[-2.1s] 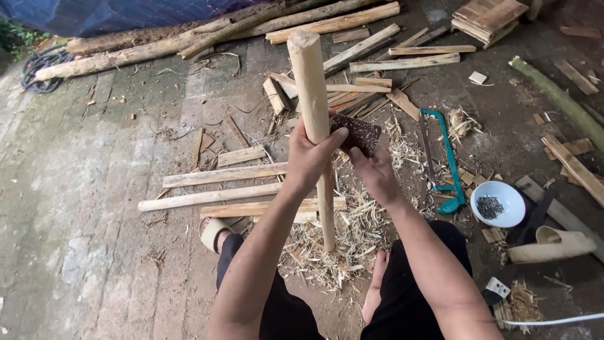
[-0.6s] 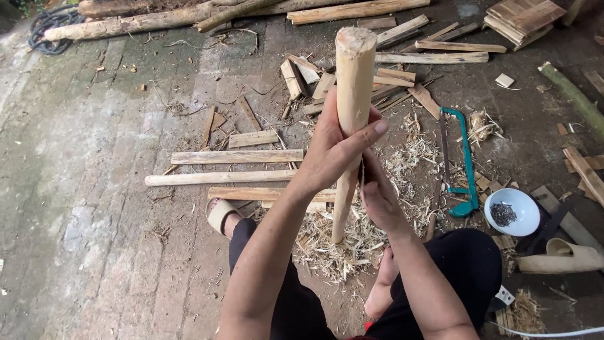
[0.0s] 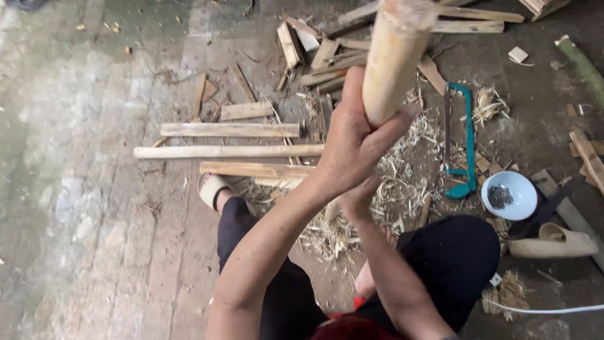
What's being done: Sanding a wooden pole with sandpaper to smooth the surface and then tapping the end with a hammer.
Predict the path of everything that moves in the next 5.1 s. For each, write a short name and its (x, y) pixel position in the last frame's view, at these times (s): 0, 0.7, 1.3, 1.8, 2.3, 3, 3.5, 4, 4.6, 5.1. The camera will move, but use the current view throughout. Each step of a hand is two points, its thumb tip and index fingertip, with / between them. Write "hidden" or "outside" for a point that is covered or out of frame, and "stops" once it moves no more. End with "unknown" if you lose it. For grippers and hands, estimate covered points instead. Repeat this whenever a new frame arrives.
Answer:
peeled wooden pole: (368, 118) (368, 115) (346, 113) (332, 134) (294, 136) (267, 107) (289, 108) (299, 104) (334, 112) (341, 118)
piece of sandpaper: hidden hidden (338, 229) (348, 233) (349, 229) (321, 208) (324, 203) (331, 212) (371, 186) (382, 228)
left hand: (411, 115)/(388, 92) (413, 118)/(388, 89) (377, 112)/(363, 102) (346, 103)/(343, 103) (264, 96)/(291, 95) (271, 102)/(273, 88) (293, 92)/(286, 80) (305, 91)/(294, 76) (353, 109)/(340, 95) (366, 109)/(339, 92)
right hand: (337, 183)/(346, 187) (319, 198)/(329, 187) (337, 201)/(335, 211) (351, 214)/(350, 220) (355, 202)/(346, 214) (324, 176)/(328, 168) (335, 172)/(335, 172) (336, 177)/(337, 174) (392, 169)/(361, 174) (385, 206)/(375, 213)

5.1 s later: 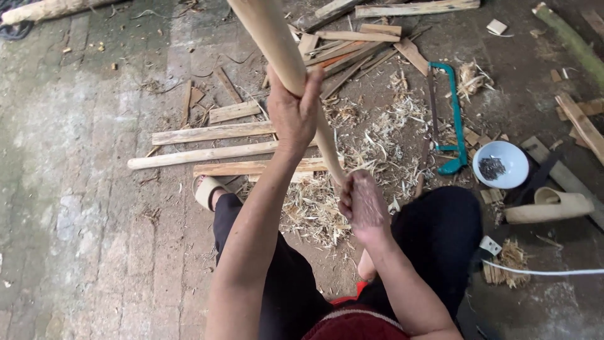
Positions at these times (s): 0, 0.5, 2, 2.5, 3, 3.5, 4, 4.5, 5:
peeled wooden pole: (302, 90) (299, 91) (303, 124) (283, 130) (275, 133) (273, 136) (270, 142) stops
piece of sandpaper: (364, 200) (399, 208) (401, 249) stops
left hand: (321, 76)/(298, 65) (308, 67)/(289, 59) (270, 77)/(268, 84) (251, 83)/(225, 84) (243, 90)/(211, 91) (232, 94)/(210, 97) (225, 101)/(206, 104) (226, 104)/(207, 106) (234, 104)/(209, 104)
right hand: (360, 175)/(352, 183) (404, 186)/(396, 188) (442, 337)/(454, 336) (456, 331)/(462, 327) outside outside outside outside/(492, 339) (470, 305)/(480, 301)

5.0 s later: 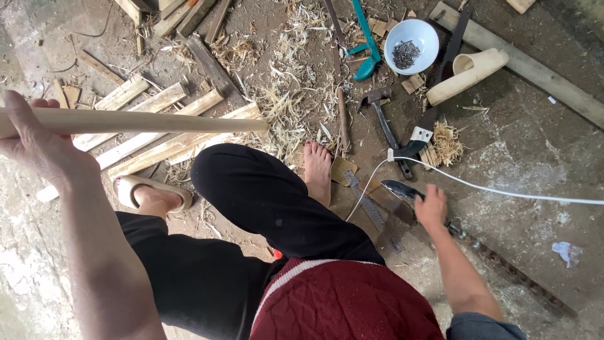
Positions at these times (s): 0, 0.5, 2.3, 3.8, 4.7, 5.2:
peeled wooden pole: (123, 122) (122, 124) (95, 121) (208, 190) stops
claw hammer: (387, 129) (382, 127) (405, 208) (321, 158) (314, 107) (314, 107)
long-handled curved billhook: (472, 243) (441, 216) stops
left hand: (15, 99)/(2, 109) (23, 100)/(0, 115) (105, 105)/(76, 96) (228, 177)/(218, 168) (254, 116)/(240, 97) (282, 173)/(282, 161)
right hand: (417, 196)/(425, 189) (388, 168)/(399, 164) (408, 220)/(396, 211) (316, 165)/(327, 157) (339, 76)/(344, 64) (385, 68)/(388, 65)

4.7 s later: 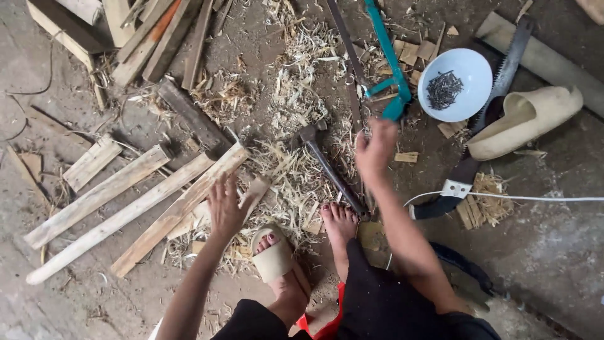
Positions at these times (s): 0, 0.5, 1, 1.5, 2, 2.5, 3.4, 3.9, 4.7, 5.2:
white bowl of nails: (455, 85) (451, 88) (359, 117) (329, 88) stops
left hand: (257, 195)/(236, 173) (298, 261)/(296, 246) (296, 269)/(294, 251) (295, 271)/(292, 252) (290, 273)/(287, 257) (252, 252)/(255, 239) (295, 227)/(292, 213) (292, 222)/(292, 219) (292, 220)/(294, 217) (296, 228)/(297, 233)
right hand: (359, 134)/(367, 122) (417, 114)/(422, 113) (348, 150)/(350, 150) (324, 119)/(325, 117) (329, 92)/(330, 89) (325, 97)/(329, 102) (285, 217)/(291, 219) (291, 207)/(292, 210) (295, 210)/(294, 206) (309, 157)/(308, 160)

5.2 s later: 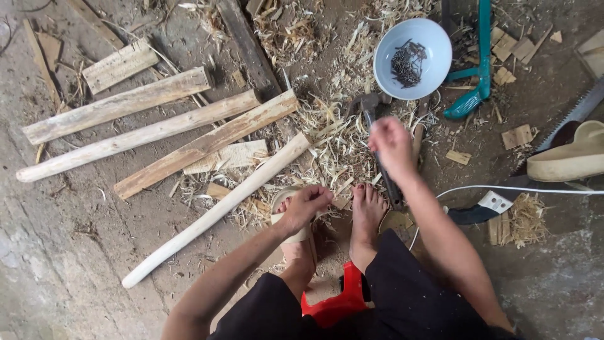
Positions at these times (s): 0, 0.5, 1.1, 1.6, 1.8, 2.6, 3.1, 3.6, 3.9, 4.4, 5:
claw hammer: (374, 127) (374, 127) (374, 127) (374, 127) (374, 127) (374, 127) (373, 140) (377, 137) (365, 147) (347, 157) (318, 169)
small metal nail: hidden hidden hidden (357, 117) (318, 152) hidden hidden hidden hidden hidden hidden
left hand: (334, 197)/(331, 202) (323, 219)/(321, 218) (321, 218)/(320, 218) (322, 198)/(322, 193) (318, 168)/(316, 158) (293, 159)/(295, 160) (299, 144)/(298, 143) (300, 146)/(298, 144) (297, 143)/(296, 142) (301, 145)/(298, 143) (300, 150)/(297, 146)
right hand: (374, 126)/(372, 129) (404, 66)/(407, 65) (413, 68)/(413, 62) (361, 120)/(361, 112) (330, 154)/(325, 148) (338, 167)/(336, 165) (372, 168)/(387, 154) (375, 158)/(384, 155) (365, 171)/(375, 172) (352, 181)/(360, 179) (328, 191)/(336, 191)

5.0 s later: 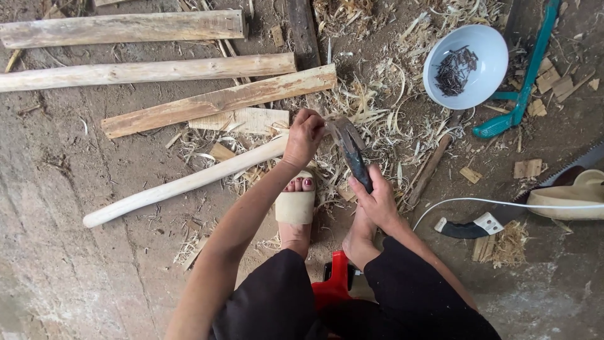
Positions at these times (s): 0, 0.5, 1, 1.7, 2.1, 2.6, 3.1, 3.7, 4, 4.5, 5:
left hand: (325, 130)/(323, 125) (326, 130)/(325, 126) (327, 129)/(325, 127) (326, 130)/(324, 128) (318, 136)/(316, 124) (302, 151)/(300, 134) stops

